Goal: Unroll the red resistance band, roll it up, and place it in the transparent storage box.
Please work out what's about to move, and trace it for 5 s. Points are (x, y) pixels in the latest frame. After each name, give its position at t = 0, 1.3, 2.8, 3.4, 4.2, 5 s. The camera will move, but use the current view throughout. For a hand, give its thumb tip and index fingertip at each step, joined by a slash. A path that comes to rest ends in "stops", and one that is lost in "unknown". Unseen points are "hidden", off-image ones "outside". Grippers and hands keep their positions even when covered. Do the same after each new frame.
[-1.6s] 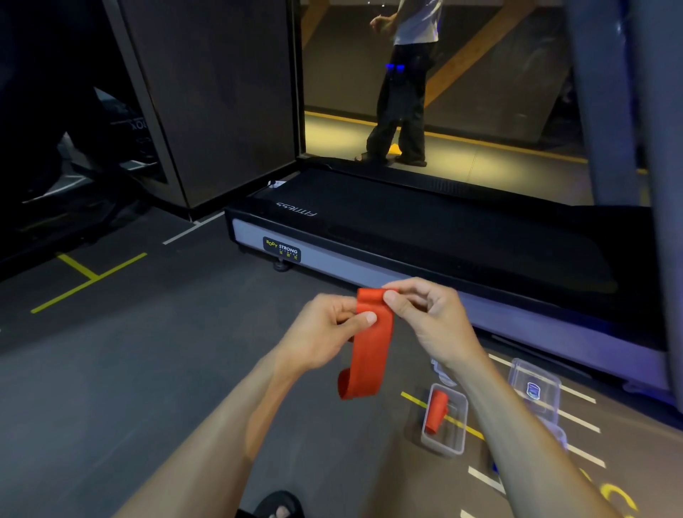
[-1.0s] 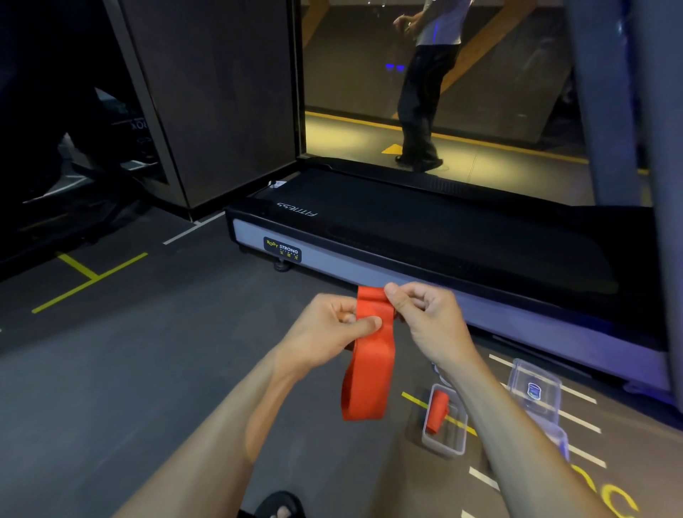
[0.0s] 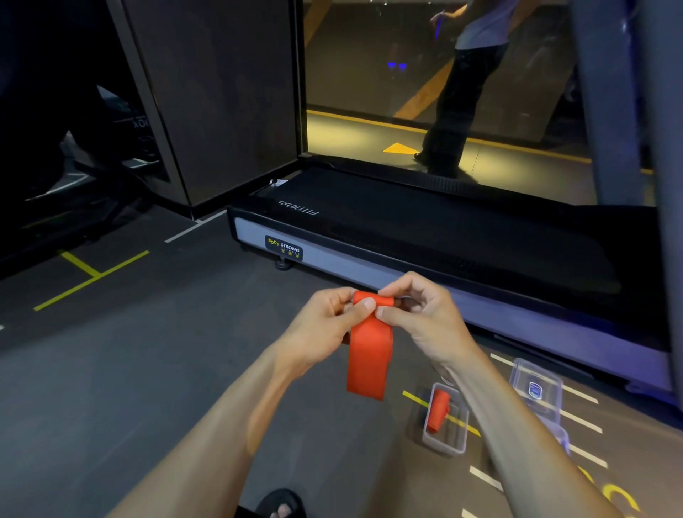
red resistance band: (370, 345) (366, 347) (351, 359) (355, 357) (360, 344) (386, 332)
left hand: (371, 302)/(377, 311) (378, 319)/(381, 324) (376, 309)/(355, 338) (373, 320)/(367, 337) (374, 307)/(376, 311) (388, 296)/(392, 319)
right hand: (376, 313)/(383, 299) (375, 306)/(379, 297) (376, 323)/(370, 320) (380, 329)/(376, 322) (375, 316)/(373, 312) (402, 306)/(400, 306)

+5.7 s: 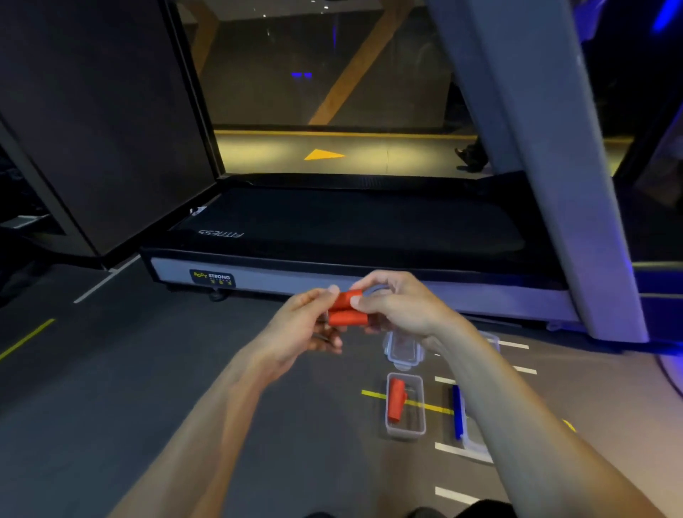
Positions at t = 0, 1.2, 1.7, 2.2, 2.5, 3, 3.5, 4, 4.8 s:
red resistance band: (347, 310) (404, 394) (406, 393) (409, 399) (410, 403) (413, 409) stops
small clear lid with latch tabs: (404, 348) (404, 348) (404, 348) (404, 348) (404, 348) (391, 322) (390, 325) (390, 338) (402, 374)
left hand: (337, 290)/(345, 306) (399, 399)/(397, 391) (382, 363)/(391, 357) (393, 350)/(381, 348) (393, 351)/(383, 344) (392, 359)/(380, 337) (388, 351)/(387, 339) (387, 368)/(381, 359) (389, 405)/(385, 391)
right hand: (350, 300)/(351, 295) (403, 391)/(407, 388) (402, 386)/(410, 377) (406, 392)/(410, 385) (403, 394)/(406, 383) (417, 357)/(419, 357) (411, 355)/(415, 356) (422, 373)/(429, 369) (423, 402)/(427, 405)

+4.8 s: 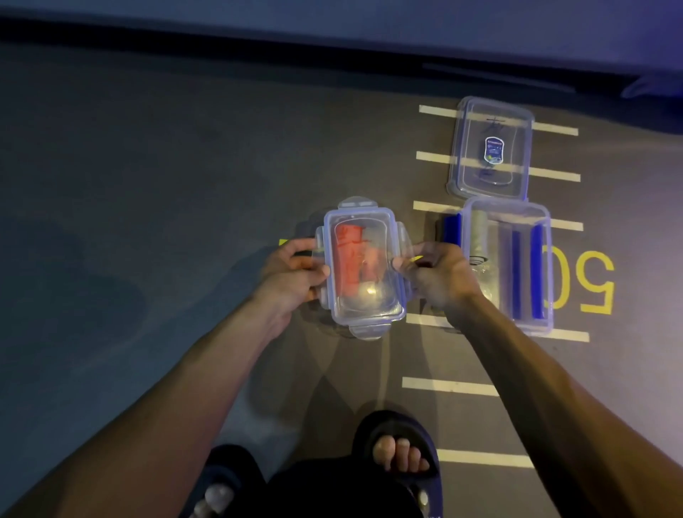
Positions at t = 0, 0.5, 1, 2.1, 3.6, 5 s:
small clear lid with latch tabs: (363, 267) (368, 271) (369, 273) (375, 273) (392, 254) (392, 254)
large clear lid with blue label: (492, 150) (492, 150) (492, 150) (492, 150) (506, 140) (509, 270)
left hand: (329, 272)/(323, 246) (332, 274)/(326, 252) (331, 270)/(333, 260) (325, 270)/(362, 213) (484, 149)/(484, 147) (475, 280)/(467, 268)
right hand: (395, 260)/(400, 262) (399, 261)/(411, 248) (398, 264)/(401, 266) (374, 310)/(406, 248) (538, 171)/(543, 160) (553, 291)/(551, 290)

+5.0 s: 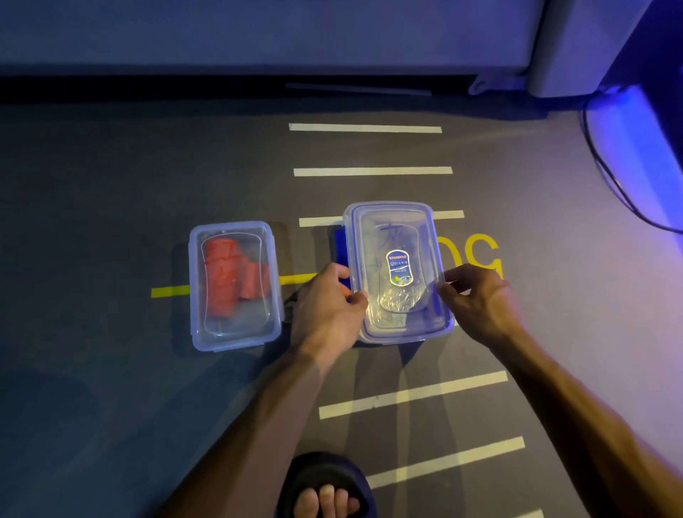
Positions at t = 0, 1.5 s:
left hand: (363, 287)/(355, 277) (211, 249)/(209, 221)
right hand: (440, 282)/(440, 281) (421, 286)/(422, 279)

